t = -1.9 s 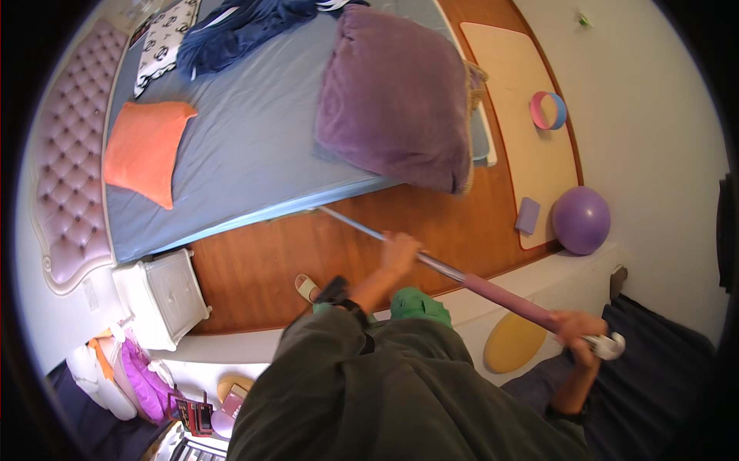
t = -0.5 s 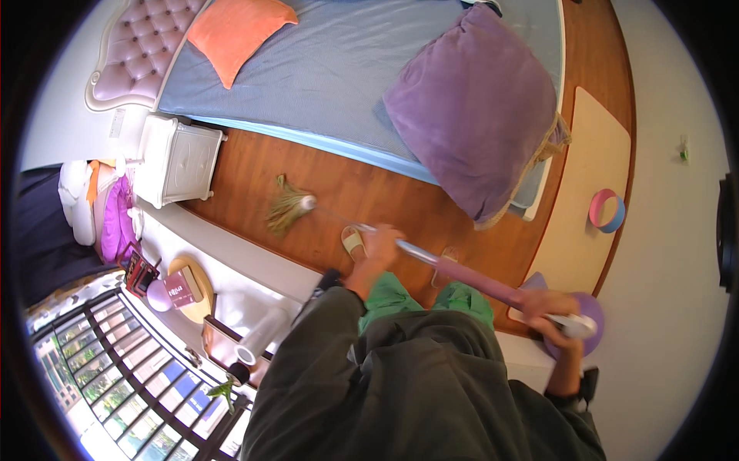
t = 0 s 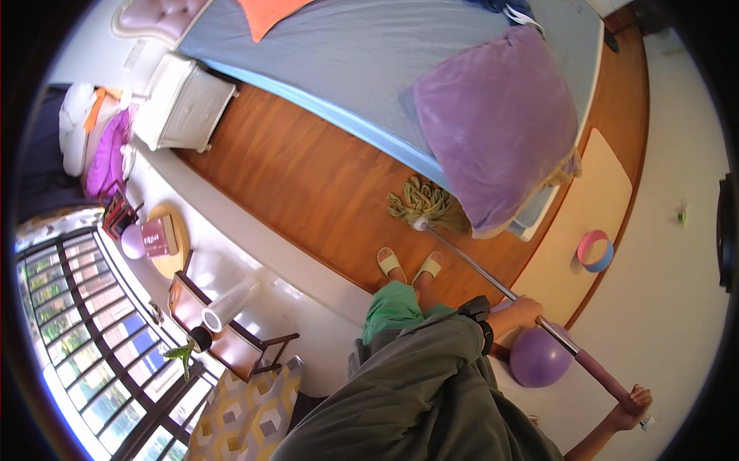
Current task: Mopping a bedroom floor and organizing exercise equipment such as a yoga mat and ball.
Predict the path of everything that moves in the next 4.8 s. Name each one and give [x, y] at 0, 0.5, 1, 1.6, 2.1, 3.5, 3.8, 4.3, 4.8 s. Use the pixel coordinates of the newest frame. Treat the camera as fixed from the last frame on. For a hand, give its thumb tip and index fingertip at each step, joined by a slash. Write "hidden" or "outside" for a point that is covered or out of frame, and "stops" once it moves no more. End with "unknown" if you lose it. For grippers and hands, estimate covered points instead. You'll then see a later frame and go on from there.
string mop with pink grip: [483, 272] [314, 216] [348, 297] [474, 381] [482, 332] [598, 291] [621, 239] [639, 147] [685, 160]
left hand: [535, 325]/[535, 321] [361, 216]/[361, 215] [375, 231]/[376, 249] [472, 326]/[478, 334] [469, 266]/[474, 272] [571, 276]/[568, 276] [591, 232]/[585, 233] [612, 147]/[613, 144] [664, 171]/[663, 166]
right hand: [648, 400]/[636, 407] [488, 271]/[483, 277] [466, 257]/[489, 272] [499, 429]/[515, 409] [651, 382]/[658, 349] [651, 399]/[658, 379] [639, 358]/[645, 345] [656, 217]/[656, 212] [714, 242]/[710, 238]

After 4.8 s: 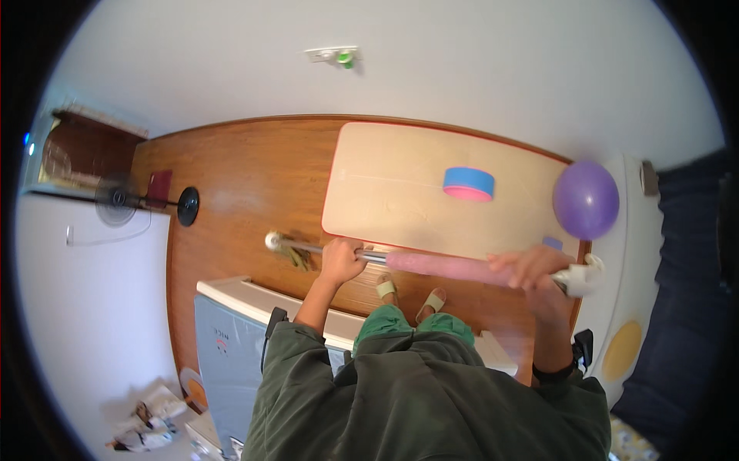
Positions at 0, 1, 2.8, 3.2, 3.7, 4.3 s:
string mop with pink grip: [318, 249] [242, 287] [275, 273] stops
purple exercise ball: [585, 199] [585, 199] [585, 199] [585, 199] [585, 201] [563, 230]
left hand: [365, 253]/[357, 256] [218, 342]/[223, 342] [359, 165]/[355, 160] [464, 143]/[455, 131] [604, 195]/[600, 180] [549, 202]/[538, 204]
right hand: [542, 282]/[524, 286] [289, 300]/[290, 288] [562, 384]/[561, 383] [617, 394]/[617, 393] [640, 234]/[641, 230] [612, 229]/[612, 231]

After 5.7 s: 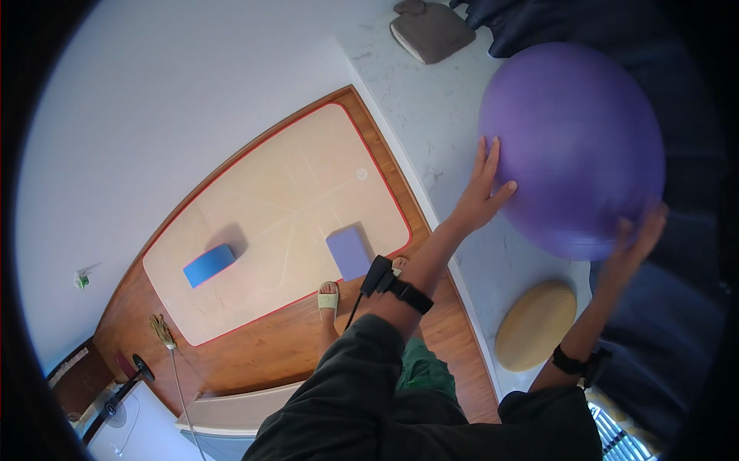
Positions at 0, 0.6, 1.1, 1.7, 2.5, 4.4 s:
purple exercise ball: [572, 151] [582, 209] stops
pink and blue yoga wheel: [209, 265] [209, 265] [209, 265] [248, 285] [422, 183] [450, 128]
purple yoga block: [350, 251] [350, 251] [348, 252] [335, 265] [498, 309] [510, 262]
left hand: [509, 186]/[489, 141] [303, 299]/[289, 283] [206, 276]/[191, 250] [262, 290]/[254, 285] [388, 246]/[401, 245] [311, 379]/[303, 368]
right hand: [628, 214]/[654, 203] [410, 254]/[413, 231] [360, 258]/[376, 240] [346, 273]/[360, 258] [507, 319]/[504, 310] [410, 240]/[413, 241]

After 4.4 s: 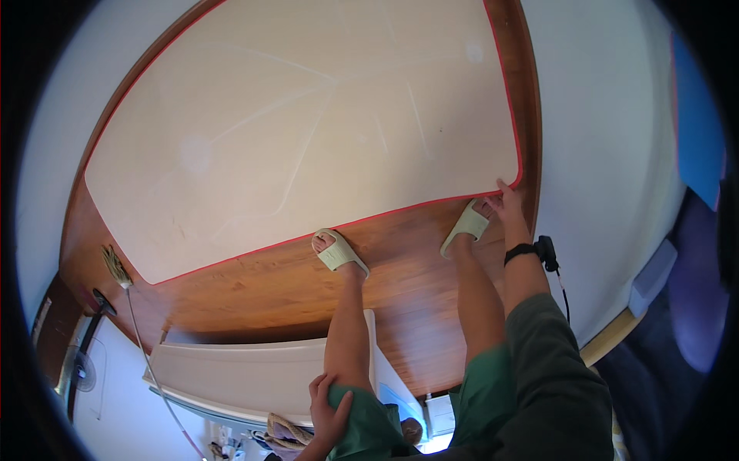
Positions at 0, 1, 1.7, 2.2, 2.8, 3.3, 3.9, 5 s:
beige yoga mat with red trim: [312, 121] [141, 155] [109, 173] [58, 178] [73, 192] hidden hidden hidden
left hand: [349, 396]/[333, 376] [154, 279]/[170, 261] [89, 307]/[92, 285] [71, 353]/[40, 302] [170, 333]/[163, 305] unknown

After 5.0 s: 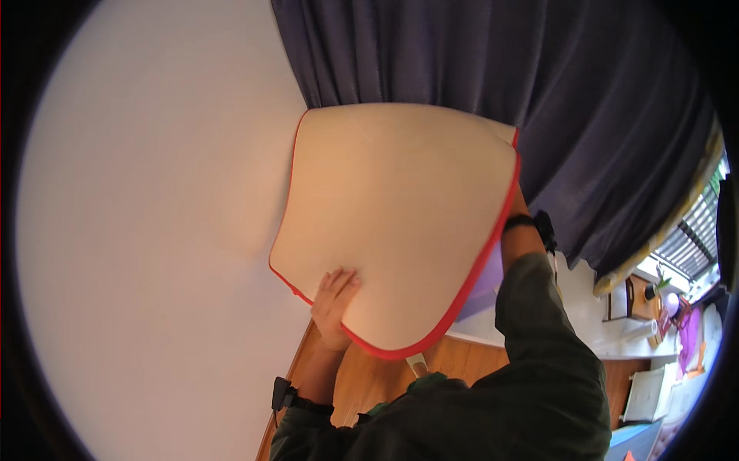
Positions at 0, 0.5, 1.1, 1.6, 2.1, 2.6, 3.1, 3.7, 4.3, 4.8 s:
beige yoga mat with red trim: [398, 219] [407, 190] [388, 187] [394, 207] [377, 227] [371, 242] [366, 248] [362, 259] stops
left hand: [350, 305]/[340, 283] [330, 201]/[327, 187] [331, 214]/[337, 192] [405, 280]/[400, 247] [411, 307]/[404, 267] [380, 378]/[354, 354] outside outside outside outside
right hand: [486, 143]/[467, 135] [482, 170]/[475, 170] [467, 167]/[466, 168] [469, 174]/[473, 163] [422, 192]/[417, 168] [424, 229]/[420, 208] [396, 219]/[389, 197] [356, 450]/[359, 442] outside outside

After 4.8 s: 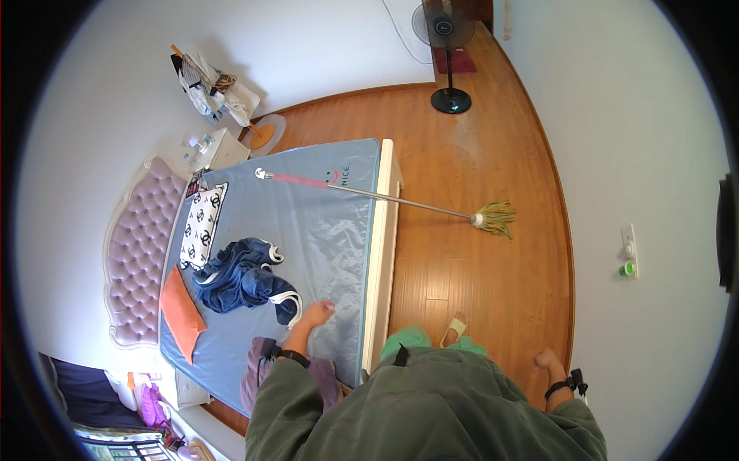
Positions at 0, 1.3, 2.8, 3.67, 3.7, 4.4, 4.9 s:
string mop with pink grip: [400, 201] [505, 211] outside outside outside outside outside
left hand: [333, 307]/[331, 302] [515, 204]/[510, 203] outside outside outside outside outside
right hand: [536, 358]/[534, 361] [529, 251]/[550, 251] outside unknown

